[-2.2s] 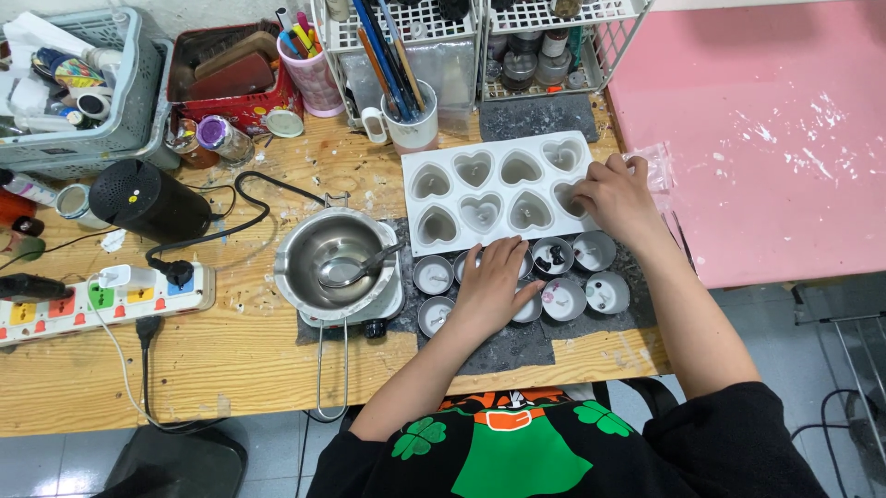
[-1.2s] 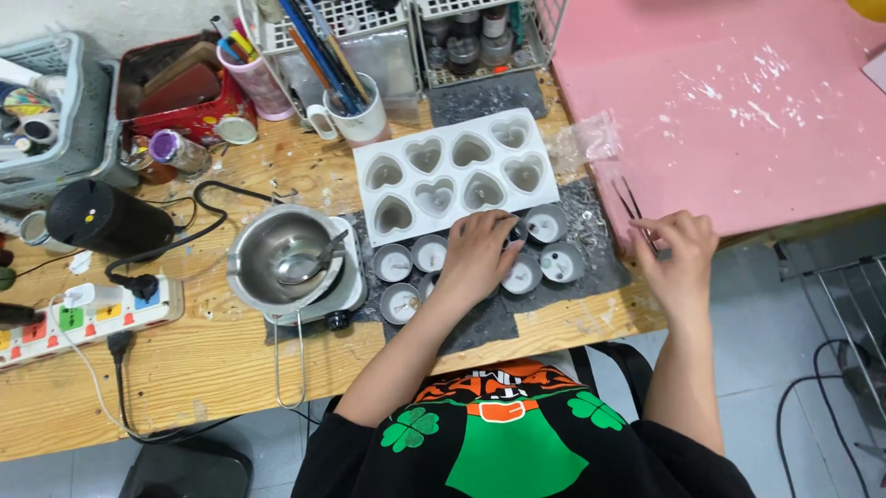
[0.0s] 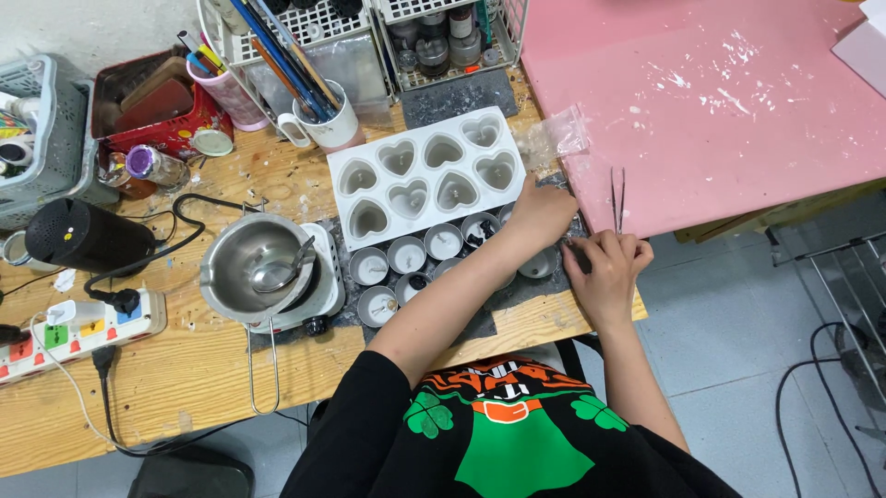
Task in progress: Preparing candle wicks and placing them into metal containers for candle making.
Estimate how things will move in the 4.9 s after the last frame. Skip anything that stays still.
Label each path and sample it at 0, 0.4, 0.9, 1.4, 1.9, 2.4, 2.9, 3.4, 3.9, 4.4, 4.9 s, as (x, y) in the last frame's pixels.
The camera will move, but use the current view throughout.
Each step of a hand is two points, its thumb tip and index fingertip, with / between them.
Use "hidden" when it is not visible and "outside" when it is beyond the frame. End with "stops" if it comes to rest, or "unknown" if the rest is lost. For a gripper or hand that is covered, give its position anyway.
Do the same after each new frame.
short white candle wick with metal base: hidden (566, 253) (503, 273) (484, 271) (469, 254) (483, 212) (435, 154) stops
left hand: (558, 214)/(559, 217) (557, 252)/(569, 240) (491, 283)/(497, 267) (475, 287)/(481, 271) (464, 272)/(467, 248) (448, 248)/(440, 225) (450, 258)/(435, 226) stops
right hand: (566, 251)/(575, 244) (571, 260)/(575, 252) (520, 277)/(519, 265) (501, 279)/(497, 266) (494, 260)/(490, 248) (491, 216)/(494, 207) (441, 149)/(443, 146) stops

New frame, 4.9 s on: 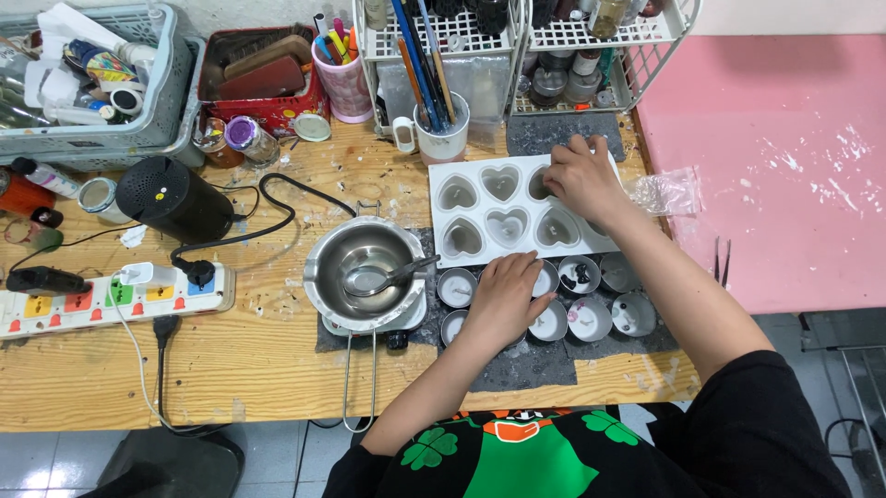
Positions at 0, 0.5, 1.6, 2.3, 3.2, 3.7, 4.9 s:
short white candle wick with metal base: hidden hidden hidden hidden hidden (695, 313) (593, 299)
left hand: (551, 298)/(538, 261) (551, 299)/(538, 263) (557, 299)/(549, 263) (600, 315)/(604, 283) (640, 279)/(630, 285) (699, 324)/(707, 305) (586, 297)/(592, 291)
right hand: (549, 183)/(552, 182) (550, 185)/(554, 183) (678, 286)/(681, 274) (658, 296)/(663, 285) (693, 294)/(697, 287) (691, 316)/(694, 305) (587, 313)/(594, 304)

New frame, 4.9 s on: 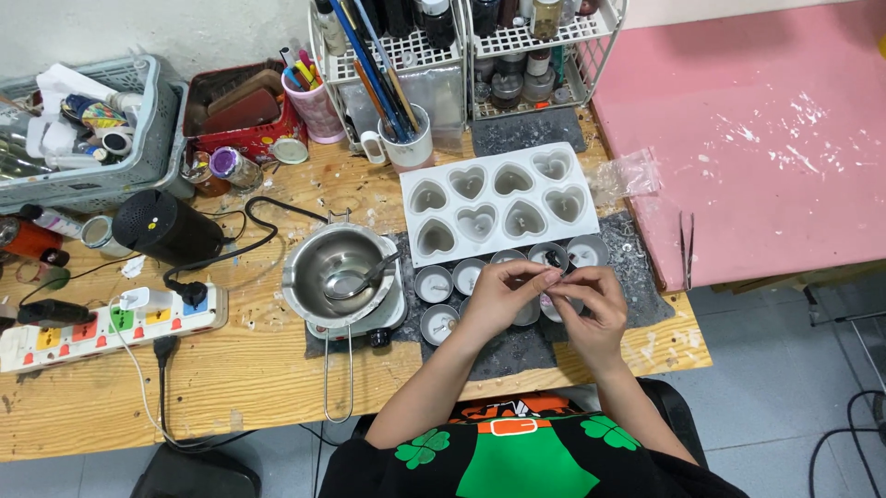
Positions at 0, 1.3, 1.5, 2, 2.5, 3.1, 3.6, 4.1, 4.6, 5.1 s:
short white candle wick with metal base: (555, 281) (553, 277) (555, 272) (550, 271) (470, 254) (472, 253) (458, 240) (428, 240) stops
left hand: (549, 279)/(556, 274) (551, 282)/(551, 267) (549, 280)/(549, 263) (545, 285)/(539, 259) (505, 295)/(487, 257) (476, 271)/(474, 249) (499, 290)/(477, 255) (504, 294)/(469, 258) stops
right hand: (551, 294)/(555, 285) (565, 283)/(566, 272) (564, 279)/(563, 268) (564, 277)/(563, 267) (486, 253)/(481, 243) (481, 259)/(477, 243) (470, 244)/(465, 234) (439, 243)/(435, 236) stops

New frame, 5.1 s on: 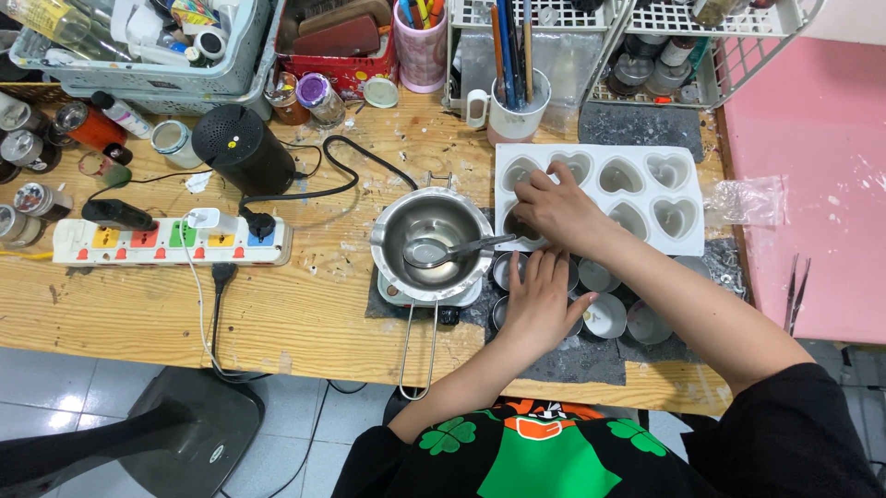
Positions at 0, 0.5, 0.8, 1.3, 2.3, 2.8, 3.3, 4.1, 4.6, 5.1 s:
left hand: (595, 298)/(562, 248) (595, 299)/(562, 251) (594, 300)/(562, 252) (593, 301)/(561, 254) (593, 302)/(561, 256) (593, 302)/(561, 254) (592, 301)/(560, 255) (594, 296)/(564, 248) (556, 276)/(540, 232) (554, 289)/(552, 282)
right hand: (532, 221)/(527, 216) (529, 223)/(526, 215) (527, 224)/(527, 217) (527, 225)/(530, 219) (531, 222)/(531, 221) (533, 221)/(531, 218) (527, 223)/(533, 221) (612, 233)/(613, 217) (746, 305)/(749, 304) (732, 327)/(737, 319)

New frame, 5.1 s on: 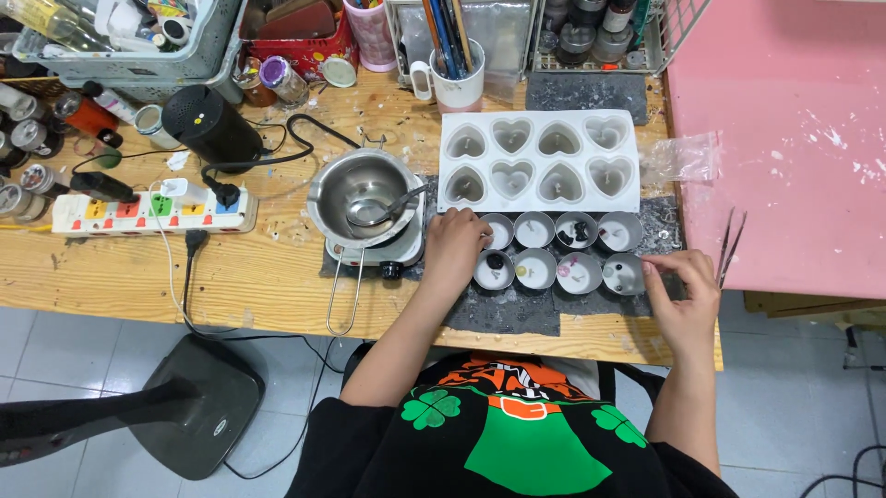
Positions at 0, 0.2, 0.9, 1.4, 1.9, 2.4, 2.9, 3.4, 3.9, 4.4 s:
left hand: (489, 242)/(487, 237) (491, 237)/(489, 236) (495, 234)/(491, 230) (500, 257)/(500, 249) (496, 277)/(493, 273) (502, 264)/(493, 258) (501, 233)/(471, 202) stops
right hand: (645, 266)/(648, 257) (645, 268)/(648, 261) (529, 230)/(532, 224) (526, 228)/(534, 226) (538, 234)/(545, 225) (533, 232)/(539, 229) (504, 204)/(504, 192) (474, 187)/(473, 184) stops

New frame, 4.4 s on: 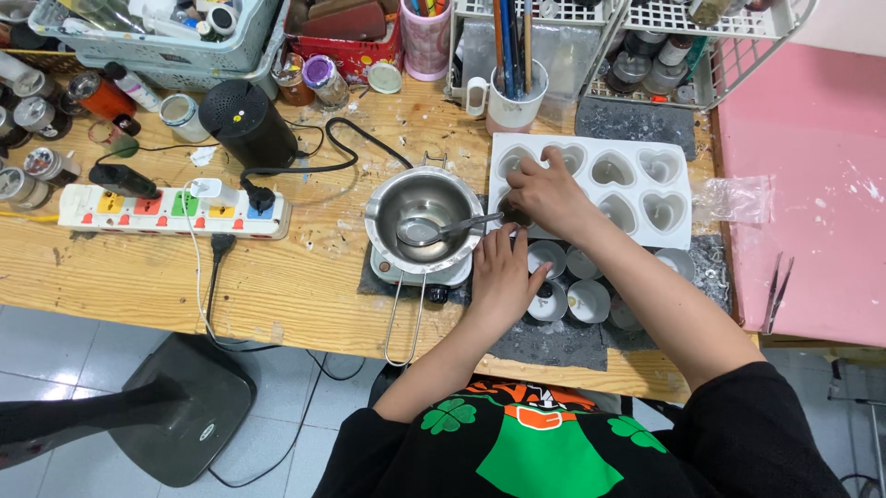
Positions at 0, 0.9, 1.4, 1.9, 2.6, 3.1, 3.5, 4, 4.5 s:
left hand: (549, 267)/(520, 229) (588, 270)/(569, 234) (608, 266)/(597, 231) (610, 278)/(594, 233) (610, 282)/(589, 235) (609, 283)/(588, 237) (609, 283)/(587, 235) (609, 284)/(588, 238) (610, 279)/(589, 227)
right hand: (521, 206)/(522, 207) (686, 180)/(691, 170) (613, 231)/(610, 217) (614, 213)/(611, 206) (570, 214)/(573, 204) (563, 210)/(569, 207) (558, 207)/(559, 204) (559, 203)/(564, 199) (618, 212)/(621, 201)

